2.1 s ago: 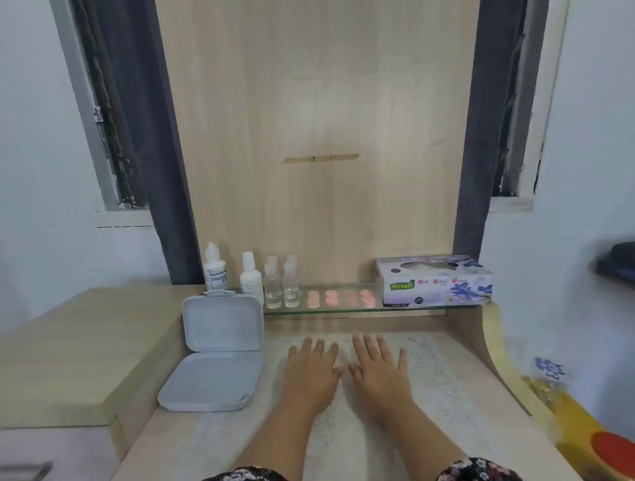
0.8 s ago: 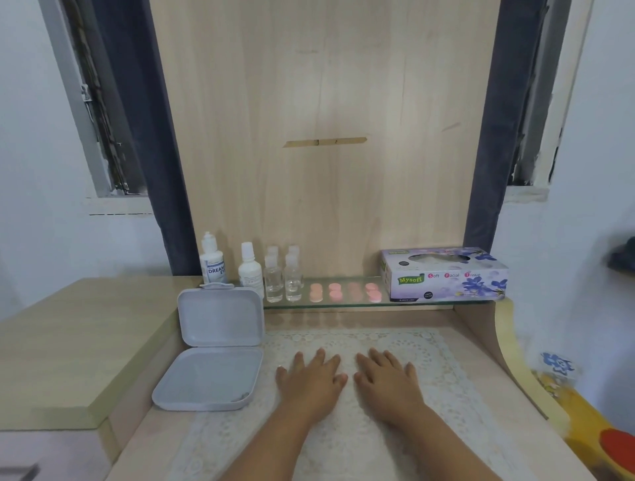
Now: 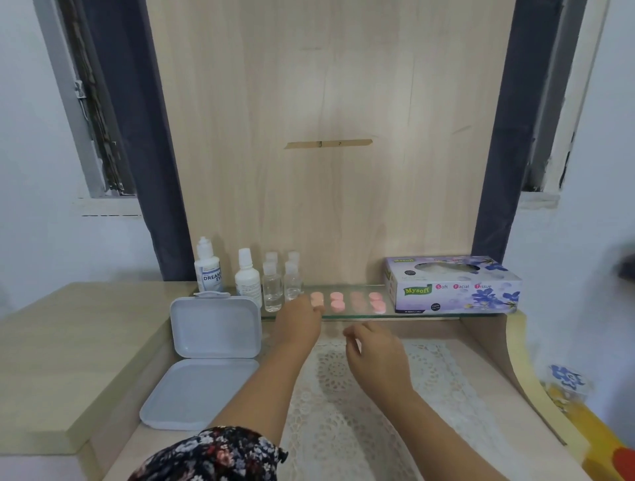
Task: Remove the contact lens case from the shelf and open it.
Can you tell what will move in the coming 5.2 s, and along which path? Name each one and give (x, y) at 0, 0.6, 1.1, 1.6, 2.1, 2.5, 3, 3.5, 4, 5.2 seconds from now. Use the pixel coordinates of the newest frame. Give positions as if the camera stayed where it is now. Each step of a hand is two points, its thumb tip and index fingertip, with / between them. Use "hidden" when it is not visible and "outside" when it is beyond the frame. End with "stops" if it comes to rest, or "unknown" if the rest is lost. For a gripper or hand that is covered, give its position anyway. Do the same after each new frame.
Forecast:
white contact lens case: (316, 303) (319, 311) (349, 380) stops
pink lens case cap: (316, 303) (318, 313) (342, 377) stops
pink lens case cap: (316, 296) (321, 305) (357, 375) stops
left hand: (316, 303)/(309, 309) (321, 312)/(317, 319) (345, 373)/(346, 367) (341, 374)/(346, 359) (344, 373)/(348, 365) (346, 374)/(341, 362) (341, 373)/(342, 354) (340, 374)/(346, 359) stops
right hand: (353, 342)/(345, 339) (365, 353)/(357, 349) (359, 382)/(357, 344) (359, 373)/(357, 362) (360, 374)/(358, 367) (358, 375)/(358, 367) stops

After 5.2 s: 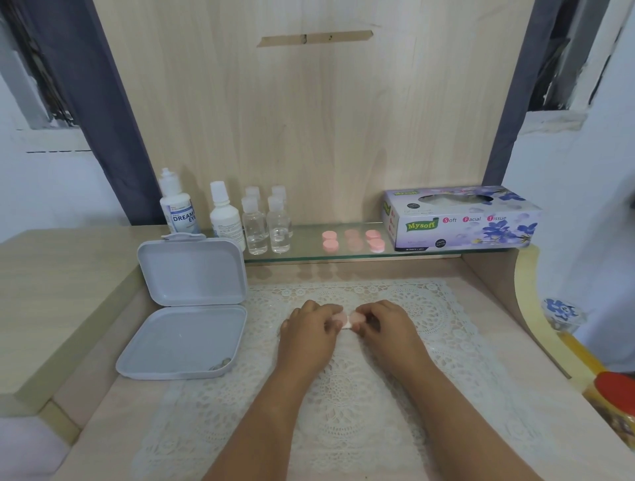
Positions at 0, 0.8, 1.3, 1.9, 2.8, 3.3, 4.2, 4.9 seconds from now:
pink lens case cap: (339, 318) (346, 296) (352, 296) stops
pink lens case cap: (357, 318) (359, 317) (360, 316) (358, 318) (358, 317) (358, 319) (358, 316) (367, 305)
left hand: (336, 314)/(341, 300) (350, 293)/(348, 289) (344, 315)/(336, 302) (344, 319)/(342, 311) stops
right hand: (351, 317)/(353, 309) (352, 317)/(353, 310) (352, 317)/(353, 310) (350, 321)/(363, 299) (351, 319)/(357, 310) (357, 320)/(353, 304) (347, 322)/(353, 304) (367, 305)/(366, 295)

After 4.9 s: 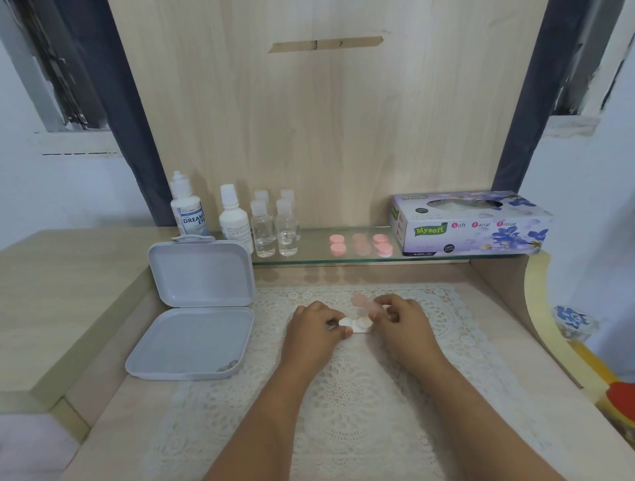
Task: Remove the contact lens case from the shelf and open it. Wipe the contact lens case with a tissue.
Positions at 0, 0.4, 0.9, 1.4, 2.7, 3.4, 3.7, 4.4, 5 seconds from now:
white contact lens case: (355, 325) (356, 324) (354, 319) (306, 307) (300, 310) (358, 331) (366, 331) stops
left hand: (350, 323)/(348, 312) (351, 324)/(349, 313) (349, 320)/(348, 313) (299, 312)/(299, 306) (293, 310)/(289, 304) (351, 319)/(343, 307) (371, 264)/(371, 274) (417, 213)/(416, 221) (418, 212)/(418, 222)
right hand: (374, 310)/(373, 300) (376, 301)/(377, 294) (380, 300)/(389, 291) (347, 303)/(342, 308) (344, 317)/(337, 323) (391, 314)/(382, 320) (419, 258)/(411, 262) (467, 212)/(461, 210) (466, 209)/(472, 212)

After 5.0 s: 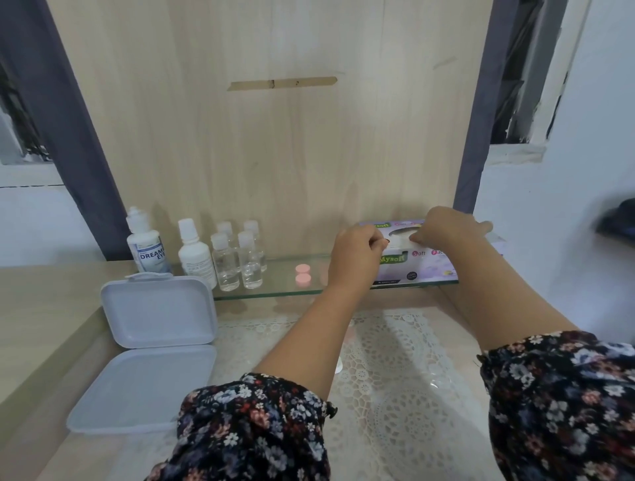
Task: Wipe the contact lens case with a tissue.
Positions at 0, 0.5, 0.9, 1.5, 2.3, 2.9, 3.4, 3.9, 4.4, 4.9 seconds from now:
white contact lens case: (338, 365) (338, 365) (338, 365) (323, 366) stops
white tissue: (405, 239) (405, 217) (348, 326) (284, 356) (321, 358) (315, 354) (317, 362) (319, 369) (325, 364) (321, 363)
left hand: (379, 241)/(379, 251) (371, 235)/(377, 245) (336, 295)/(349, 310) (292, 360)/(276, 352) (319, 359)/(314, 369) (311, 371)/(325, 349) (302, 356)/(312, 343) (305, 367)/(320, 360) (311, 360)/(314, 356) (307, 375)/(320, 355)
right hand: (426, 236)/(432, 239) (441, 174)/(434, 188) (377, 276)/(374, 291) (328, 360)/(326, 343) (335, 357)/(328, 345) (331, 358)/(330, 343) (329, 358)/(326, 344) stops

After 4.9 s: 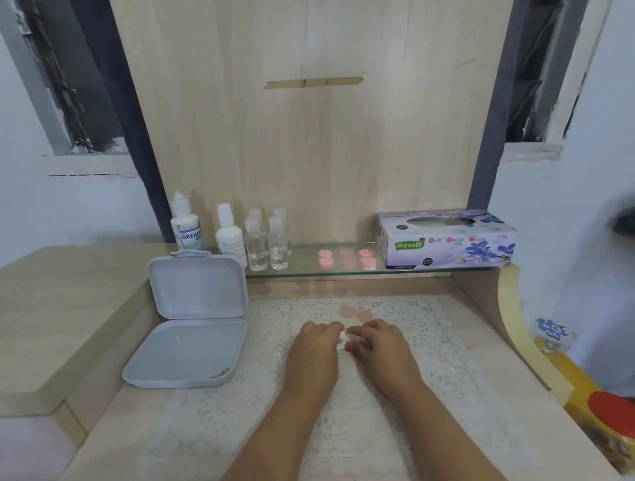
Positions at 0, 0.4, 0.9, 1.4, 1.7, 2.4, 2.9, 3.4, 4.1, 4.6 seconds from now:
white contact lens case: (344, 343) (350, 341) (348, 343) (355, 341) (355, 340) (361, 340) (348, 343) (355, 343) (358, 341) (350, 341)
white tissue: (341, 338) (346, 335) (337, 332) (354, 325) (355, 333) (359, 332) (342, 317) (353, 326) (358, 328) (349, 321)
left hand: (329, 348)/(341, 331) (335, 373)/(347, 346) (331, 332)/(334, 321) (351, 325)/(352, 322) (346, 333)/(356, 328) (345, 328)/(359, 324) (338, 317)/(343, 329) (348, 327)/(359, 318) (343, 328)/(358, 321) (342, 318)/(342, 324)
right hand: (347, 336)/(346, 325) (354, 343)/(348, 321) (356, 345)/(357, 315) (355, 348)/(359, 316) (356, 347)/(360, 316) (352, 345)/(361, 321) (351, 346)/(360, 325) stops

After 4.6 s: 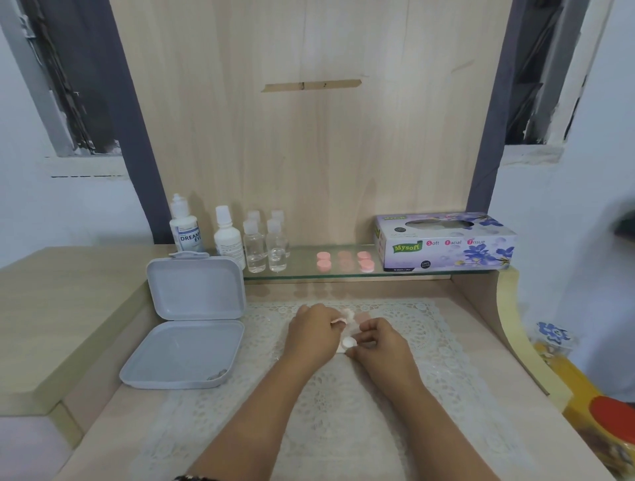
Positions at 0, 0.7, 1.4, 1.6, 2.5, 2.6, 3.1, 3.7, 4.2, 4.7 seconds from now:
white tissue: (346, 323) (343, 327) (344, 334) (346, 331) (325, 357) (325, 359) (341, 376) (329, 318) (341, 335) (317, 320)
left hand: (339, 320)/(339, 327) (330, 323)/(338, 321) (335, 329)/(340, 338) (327, 329)/(340, 333) (318, 335)/(320, 335) (318, 339)/(317, 346) (334, 335)/(338, 331) (327, 322)/(332, 318) (323, 333)/(326, 340) (314, 325)/(322, 317)
right hand: (348, 349)/(358, 330) (350, 347)/(356, 324) (346, 349)/(344, 333) (345, 343)/(346, 330) (341, 342)/(345, 337) (342, 343)/(344, 336) (346, 344)/(347, 338) (337, 347)/(342, 340) (337, 347)/(342, 340) (341, 344)/(347, 334)

